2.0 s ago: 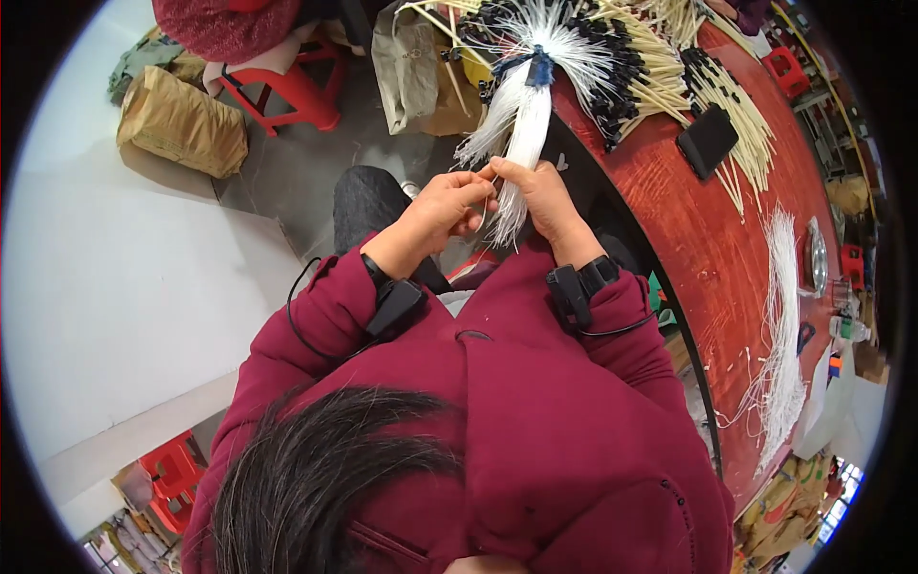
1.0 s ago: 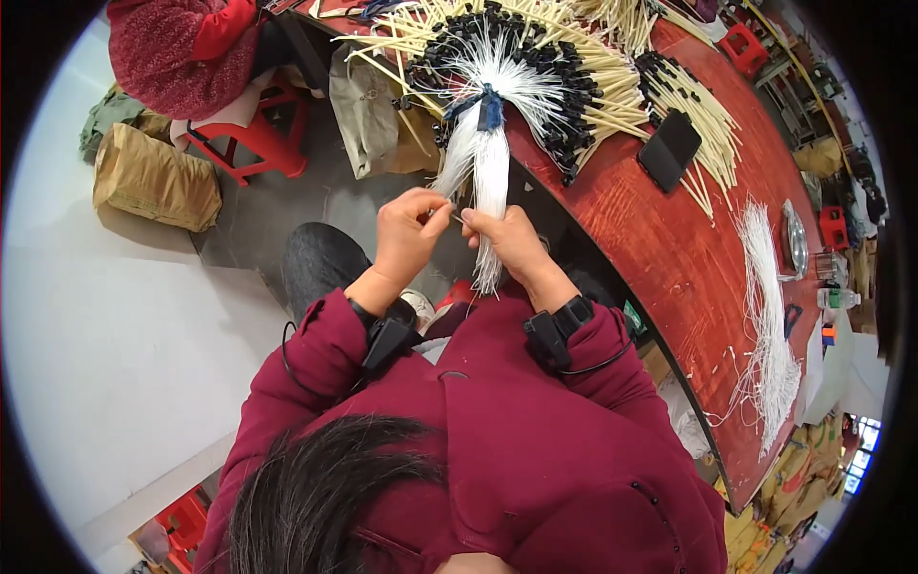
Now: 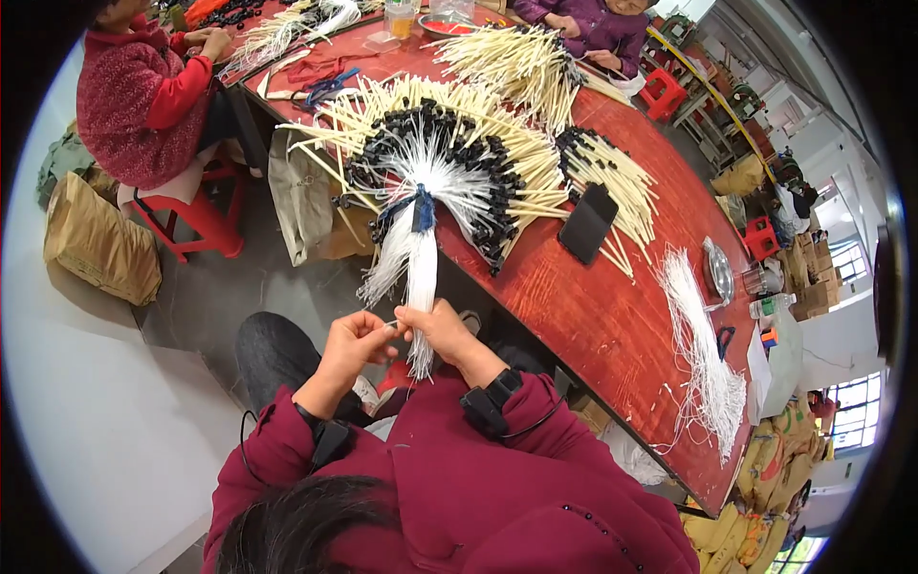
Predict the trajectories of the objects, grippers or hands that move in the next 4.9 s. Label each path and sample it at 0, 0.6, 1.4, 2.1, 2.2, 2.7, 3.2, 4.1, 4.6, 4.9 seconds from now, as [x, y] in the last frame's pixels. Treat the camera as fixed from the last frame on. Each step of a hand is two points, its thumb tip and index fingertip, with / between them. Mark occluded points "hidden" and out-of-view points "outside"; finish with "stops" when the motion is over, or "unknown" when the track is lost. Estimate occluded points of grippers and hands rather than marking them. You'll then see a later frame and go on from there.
left hand: [390, 329]/[387, 331] [373, 321]/[372, 324] [371, 321]/[379, 328] [374, 335]/[382, 343] [373, 332]/[385, 339] [374, 332]/[380, 338] [410, 342]/[408, 342] [400, 298]/[402, 292] [391, 294]/[400, 298] [395, 311]/[396, 307]

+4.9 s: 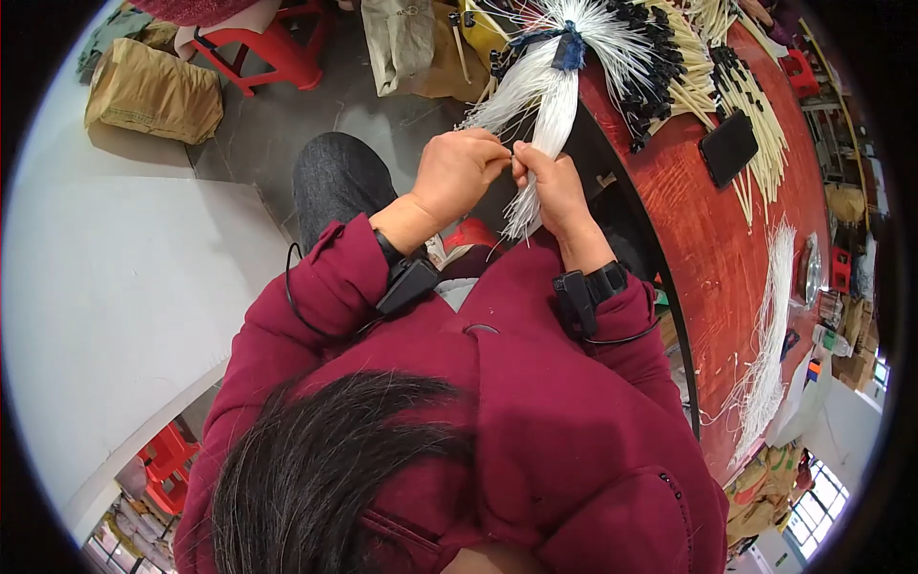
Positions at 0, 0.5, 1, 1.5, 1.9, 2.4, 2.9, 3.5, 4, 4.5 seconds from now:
left hand: [502, 158]/[505, 154] [507, 164]/[509, 161] [493, 145]/[493, 139] [458, 140]/[458, 133] [479, 160]/[473, 151] [519, 146]/[524, 152] [493, 161]/[494, 160] [497, 166]/[490, 164] [501, 159]/[493, 161] [478, 149]/[479, 158]

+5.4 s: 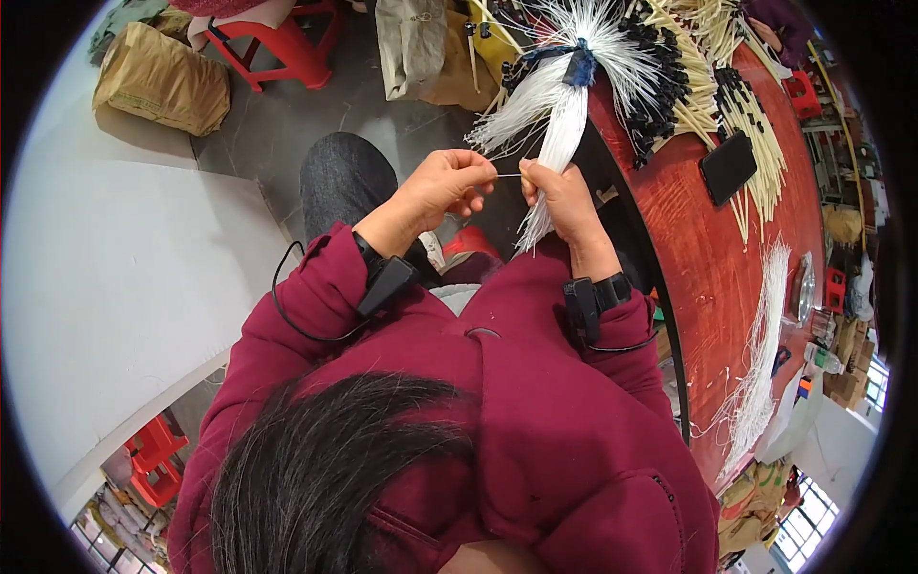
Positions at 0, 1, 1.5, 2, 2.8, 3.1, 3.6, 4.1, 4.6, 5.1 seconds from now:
left hand: [494, 163]/[492, 176] [490, 173]/[480, 184] [444, 133]/[442, 139] [522, 188]/[519, 193] [524, 148]/[532, 152] [514, 161]/[518, 153] [515, 172]/[513, 171] [516, 171]/[510, 173] [493, 154]/[491, 162] [494, 169]/[494, 177]
right hand: [524, 163]/[533, 186] [523, 164]/[532, 185] [529, 148]/[503, 164] [536, 147]/[504, 156] [530, 149]/[518, 172] [529, 155]/[523, 178] [525, 155]/[523, 183] [524, 155]/[524, 183] stops

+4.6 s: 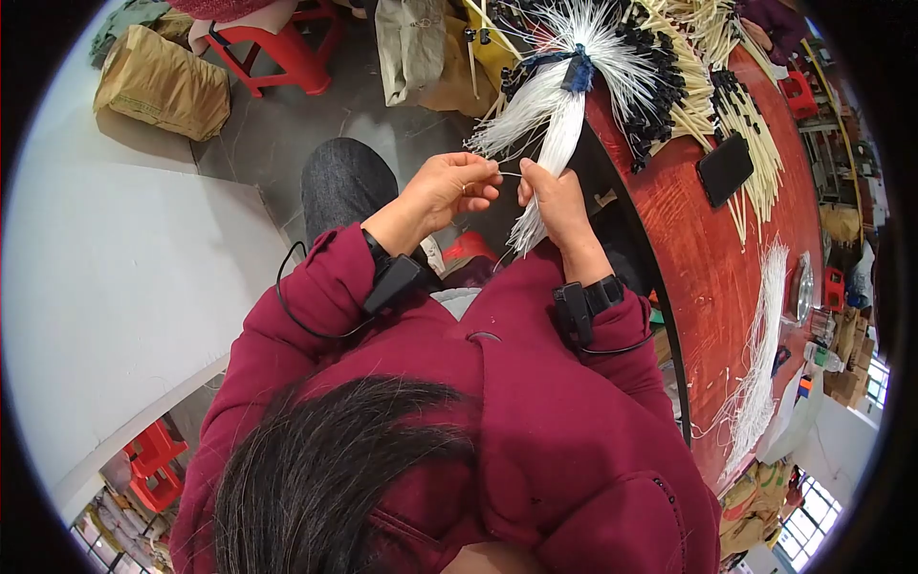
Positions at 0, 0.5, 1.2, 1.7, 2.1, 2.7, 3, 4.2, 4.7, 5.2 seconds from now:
left hand: [492, 160]/[490, 168] [494, 174]/[493, 183] [494, 179]/[492, 190] [488, 175]/[481, 186] [485, 164]/[475, 170] [493, 194]/[495, 197] [523, 171]/[526, 177] [504, 181]/[504, 175] [507, 186]/[502, 182] [470, 171]/[468, 179]
right hand: [524, 161]/[526, 189] [523, 164]/[529, 190] [524, 165]/[532, 189] [522, 163]/[528, 186] [522, 158]/[508, 174] [530, 153]/[515, 166] [529, 156]/[517, 175] [519, 164]/[516, 187] stops

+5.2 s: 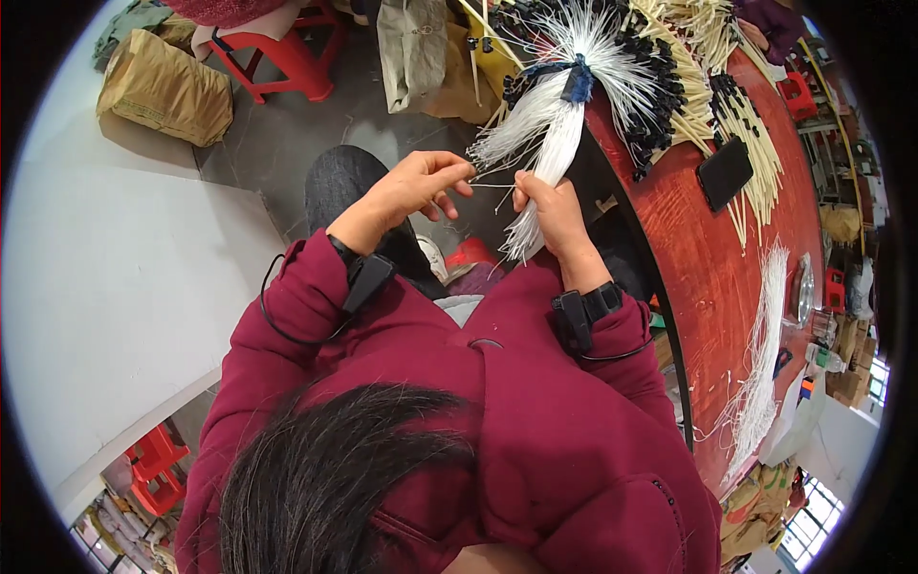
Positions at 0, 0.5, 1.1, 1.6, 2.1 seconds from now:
left hand: [473, 180]/[472, 188] [496, 200]/[495, 208] [500, 193]/[504, 188] [505, 190]/[501, 186] [508, 184]/[501, 185]

